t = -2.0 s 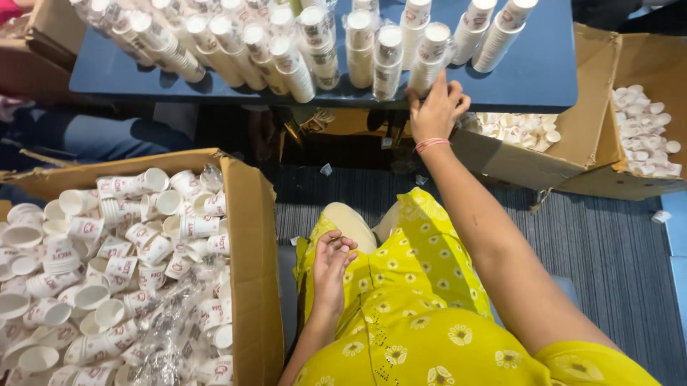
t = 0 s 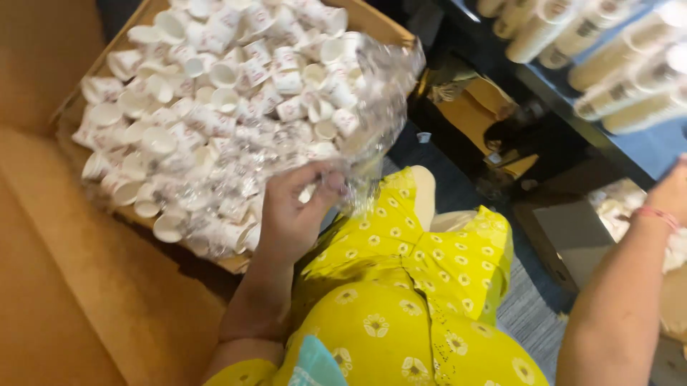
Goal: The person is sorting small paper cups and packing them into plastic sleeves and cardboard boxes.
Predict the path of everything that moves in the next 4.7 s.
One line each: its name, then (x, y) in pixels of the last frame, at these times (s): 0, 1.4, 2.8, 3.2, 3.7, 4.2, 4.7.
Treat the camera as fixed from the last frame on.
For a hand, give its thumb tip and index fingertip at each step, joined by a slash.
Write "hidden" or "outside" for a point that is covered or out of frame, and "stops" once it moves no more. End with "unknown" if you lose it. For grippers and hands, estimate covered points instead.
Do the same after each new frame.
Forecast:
clear plastic sleeve: (370, 134) (491, 216) (418, 263) (435, 302) (396, 276) (376, 228) (385, 199)
left hand: (338, 180)/(343, 172) (413, 218)/(412, 216) (437, 227)/(435, 183) (428, 222)/(429, 188) (412, 219)/(420, 203) (408, 217)/(417, 211) (413, 234)/(421, 211)
right hand: (679, 161)/(673, 164) (585, 222)/(580, 221) (443, 245)/(452, 241) (447, 249)/(449, 225) (459, 243)/(446, 235) (444, 244)/(446, 209) (450, 248)/(459, 216)

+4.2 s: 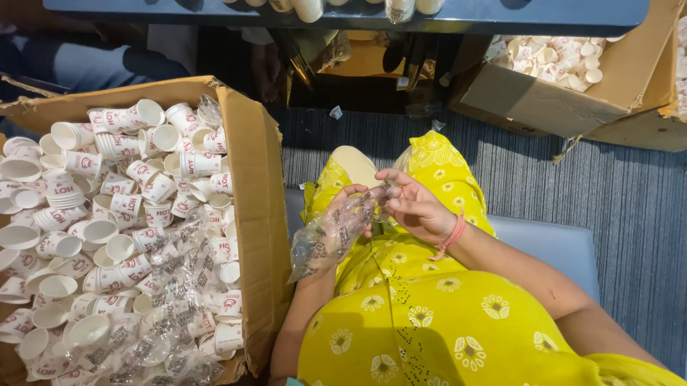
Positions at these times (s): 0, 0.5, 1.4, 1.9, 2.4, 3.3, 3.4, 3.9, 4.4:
clear plastic sleeve: (335, 231) (324, 202) (313, 199) (306, 201) (306, 199) (304, 172) (305, 172) (328, 170) (312, 165)
stack of white paper cups: outside outside outside outside (451, 102) (380, 221) (380, 222) (367, 205) (343, 199)
left hand: (355, 202)/(363, 191) (371, 212)/(368, 188) (349, 206)/(335, 173) (341, 211)/(332, 181) (343, 210)/(334, 179) (339, 189)/(338, 159) (345, 191)/(341, 160) (396, 213)/(378, 172) (363, 199)/(362, 174)
right hand: (392, 204)/(377, 175) (396, 205)/(387, 173) (391, 210)/(367, 169) (539, 15)/outside unknown

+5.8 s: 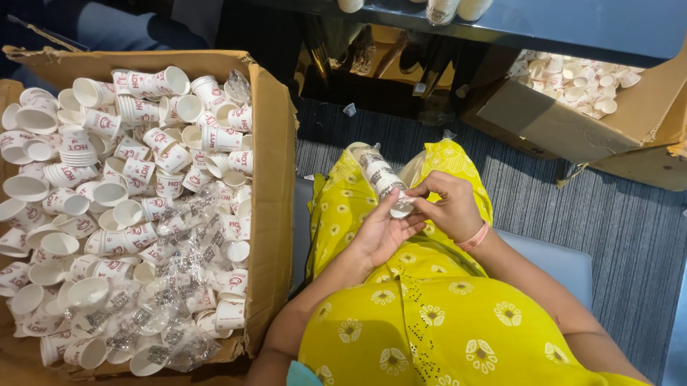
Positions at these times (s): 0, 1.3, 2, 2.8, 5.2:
clear plastic sleeve: (384, 182) (399, 200) (391, 213) (375, 189) hidden
stack of white paper cups: (384, 182) (400, 200) (391, 213) (375, 187) hidden
left hand: (392, 191)/(413, 195) (421, 215)/(404, 181) (403, 210)/(404, 182) (396, 197)/(382, 175) (188, 210)/(185, 196)
right hand: (414, 200)/(412, 192) (413, 215)/(412, 202) (419, 207)/(412, 199) (397, 201)/(388, 182) (515, 51)/(520, 59)

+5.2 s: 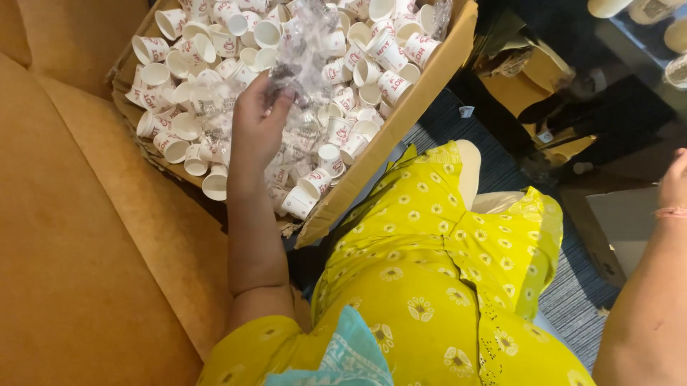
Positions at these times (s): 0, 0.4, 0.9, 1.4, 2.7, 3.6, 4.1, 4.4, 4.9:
clear plastic sleeve: (304, 54) (465, 224) (502, 233) (523, 225) (489, 198) (425, 186) (423, 190) (433, 189) (479, 176)
stack of white paper cups: hidden hidden hidden hidden hidden outside outside outside (539, 289)
left hand: (301, 95)/(303, 79) (429, 228)/(445, 221) (434, 233)/(453, 231) (444, 220)/(448, 213) (467, 248)/(471, 232) (442, 188)/(449, 179) (440, 191)/(448, 182) (450, 187)/(459, 180) (498, 187)/(505, 162)
right hand: (679, 148)/(673, 159) (537, 211)/(556, 166) (568, 234)/(569, 235) (584, 227)/(604, 221) (548, 238)/(555, 240) outside outside outside (481, 296)/(504, 260)

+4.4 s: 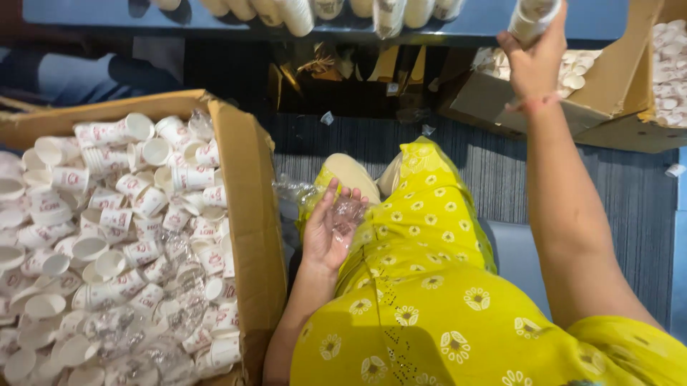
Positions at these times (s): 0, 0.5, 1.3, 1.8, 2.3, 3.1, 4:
clear plastic sleeve: (322, 204) (328, 175) (305, 192) (307, 171) (321, 163) (317, 171) (341, 161)
stack of white paper cups: (534, 19) (411, 222) (377, 209) (380, 206) (384, 197) (381, 209) (384, 203)
left hand: (330, 193)/(337, 181) (341, 174)/(341, 149) (378, 203)/(358, 164) (392, 209)/(390, 191) (372, 193)/(373, 168) (381, 202)/(382, 184) (412, 224)/(410, 203)
right hand: (498, 38)/outside (415, 252)/(408, 212) (383, 243)/(396, 204) (383, 238)/(392, 193) (386, 225)/(390, 177) (392, 222)/(387, 192) (392, 220)/(390, 188)

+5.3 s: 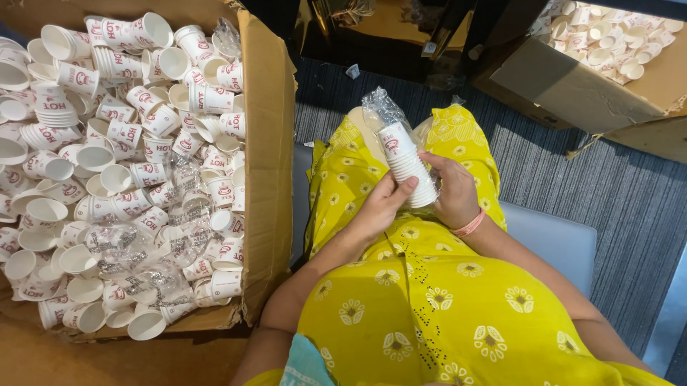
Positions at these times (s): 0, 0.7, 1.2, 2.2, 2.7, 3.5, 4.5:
clear plastic sleeve: (386, 116) (386, 150) (410, 176) (415, 207) (406, 180) (367, 164) (345, 165)
stack of white paper cups: (407, 165) (390, 156) (413, 177) (408, 192) (387, 181) (357, 167) (341, 178)
left hand: (413, 180)/(419, 167) (390, 164)/(413, 170) (375, 162)/(399, 166) (424, 206)/(410, 151) (395, 194)/(384, 164) (370, 177)/(349, 156) (355, 186)/(337, 167)
right hand: (414, 182)/(422, 155) (423, 181)/(426, 171) (440, 170)/(440, 163) (432, 176)/(430, 171) (419, 212)/(405, 197) (334, 159)/(313, 157) (255, 91)/(249, 90)

